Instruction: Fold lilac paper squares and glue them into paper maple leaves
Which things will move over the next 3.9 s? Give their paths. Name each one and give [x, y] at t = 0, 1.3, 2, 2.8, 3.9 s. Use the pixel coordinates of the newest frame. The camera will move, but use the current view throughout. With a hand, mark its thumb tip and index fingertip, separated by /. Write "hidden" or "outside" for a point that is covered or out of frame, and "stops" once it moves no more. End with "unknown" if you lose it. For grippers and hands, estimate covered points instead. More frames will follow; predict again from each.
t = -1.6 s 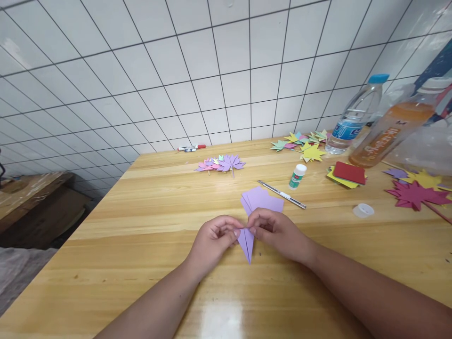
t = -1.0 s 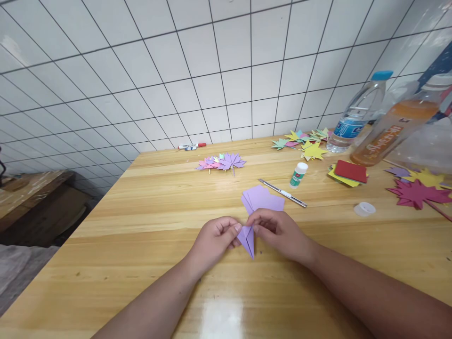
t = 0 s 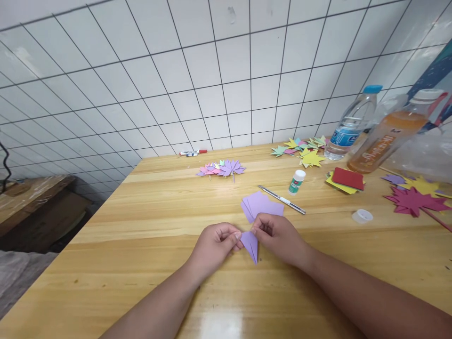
folded lilac paper piece: [250, 244] [243, 232] [241, 229] [241, 231] [246, 231]
left hand: [244, 232]/[242, 241] [239, 224]/[239, 232] [245, 237]/[241, 222] [240, 230]/[240, 227] [234, 228]/[234, 220]
right hand: [254, 229]/[257, 236] [254, 245]/[242, 220] [256, 239]/[242, 219] [255, 237]/[243, 220] [255, 233]/[240, 219]

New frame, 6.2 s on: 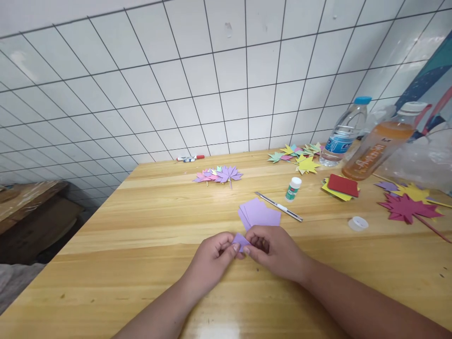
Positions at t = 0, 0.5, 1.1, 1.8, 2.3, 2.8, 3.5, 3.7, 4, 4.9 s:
folded lilac paper piece: [240, 243] [244, 247] [245, 255] [246, 252] [247, 253] [249, 256] [248, 253] [247, 251] [246, 241] [241, 239]
left hand: [240, 244]/[242, 252] [241, 244]/[243, 255] [242, 247]/[247, 258] [241, 244]/[245, 256] [241, 245]/[244, 259] [242, 247]/[245, 261] [246, 254]/[246, 256] [244, 248]/[242, 254] [242, 244]/[239, 251] [240, 244]/[240, 256]
right hand: [247, 249]/[247, 253] [248, 247]/[243, 241] [251, 247]/[245, 251] [249, 243]/[242, 241] [246, 243]/[248, 251] [246, 245]/[251, 253] [249, 246]/[247, 253] [250, 242]/[245, 239] [247, 248]/[242, 227] [251, 251]/[240, 247]

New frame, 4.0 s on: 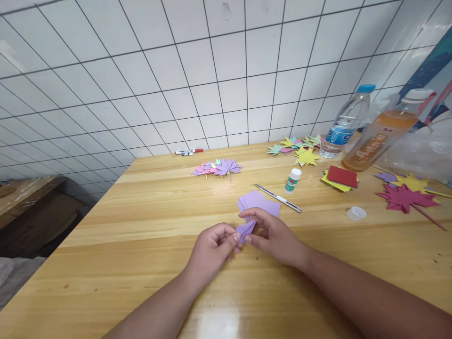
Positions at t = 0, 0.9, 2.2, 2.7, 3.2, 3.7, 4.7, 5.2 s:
folded lilac paper piece: [245, 232] [241, 229] [242, 227] [243, 228] [244, 227] [241, 223] [240, 224] [245, 232]
left hand: [242, 234]/[239, 241] [240, 234]/[240, 246] [246, 237]/[244, 249] [245, 239]/[246, 250] [246, 239]/[247, 247] [242, 233]/[242, 244] stops
right hand: [246, 238]/[242, 218] [251, 241]/[240, 237] [246, 235]/[248, 237] [244, 234]/[248, 236] [247, 233]/[251, 235] [246, 235]/[247, 216] [246, 234]/[249, 238] [243, 239]/[245, 236]

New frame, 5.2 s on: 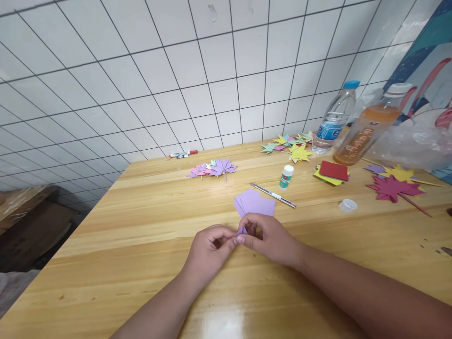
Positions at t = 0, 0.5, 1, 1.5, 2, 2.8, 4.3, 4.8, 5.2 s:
folded lilac paper piece: [242, 231] [238, 229] [231, 226] [232, 226] [233, 227] [232, 226] [235, 235] [236, 231] [233, 232]
left hand: [240, 238]/[239, 242] [236, 233]/[236, 236] [233, 226]/[235, 227] [236, 229]/[233, 221] [236, 229]/[234, 222] [236, 229]/[234, 227] [236, 228]/[236, 232] [242, 237]/[237, 234] [241, 238]/[237, 235]
right hand: [240, 238]/[241, 235] [246, 231]/[241, 233] [251, 232]/[233, 231] [246, 234]/[236, 232] [245, 230]/[238, 230] [241, 228]/[238, 226] [245, 237]/[240, 237] [243, 233]/[240, 226] [241, 233]/[240, 231]

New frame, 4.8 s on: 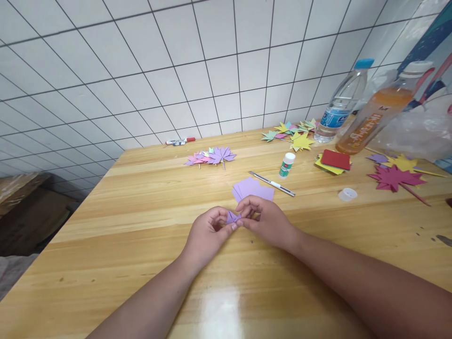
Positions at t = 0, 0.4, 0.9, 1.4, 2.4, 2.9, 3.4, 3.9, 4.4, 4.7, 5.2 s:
left hand: [239, 224]/[235, 221] [238, 225]/[234, 222] [240, 224]/[234, 223] [237, 220]/[232, 220] [235, 221]/[234, 222] [236, 221]/[235, 223] [235, 224]/[235, 227] [234, 217]/[236, 216] [230, 212]/[234, 210] stops
right hand: [240, 220]/[237, 214] [238, 220]/[237, 218] [238, 219]/[239, 221] [239, 222]/[238, 226] [244, 222]/[238, 213] [244, 213]/[244, 222] [244, 217]/[246, 223] [243, 216]/[240, 218] [250, 215]/[234, 215] [245, 216]/[236, 216] [245, 216]/[237, 216]

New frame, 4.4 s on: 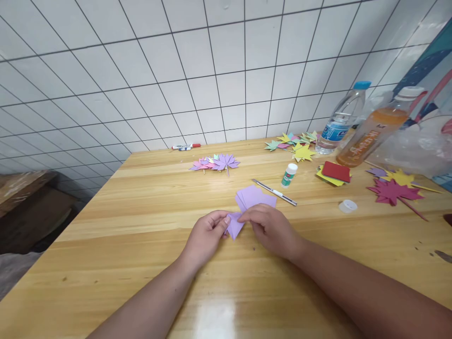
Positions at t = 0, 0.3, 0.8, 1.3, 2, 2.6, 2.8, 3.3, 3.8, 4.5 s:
folded lilac paper piece: [234, 225] [235, 227] [235, 226] [235, 229] [236, 236] [233, 235] [231, 235] [233, 229] [235, 226] [238, 230]
left hand: [234, 218]/[237, 217] [235, 219]/[238, 218] [236, 220]/[237, 220] [237, 222]/[235, 226] [238, 225]/[237, 232] [236, 219]/[234, 227] [235, 218]/[234, 225] [241, 231]/[234, 213] [244, 230]/[237, 209] [244, 235]/[239, 210]
right hand: [252, 222]/[237, 221] [248, 223]/[239, 222] [248, 223]/[240, 223] [248, 223]/[240, 221] [245, 229]/[238, 230] [243, 233]/[233, 234] [244, 235]/[232, 233] [246, 230]/[235, 215] [243, 224]/[243, 228] [243, 223]/[245, 229]

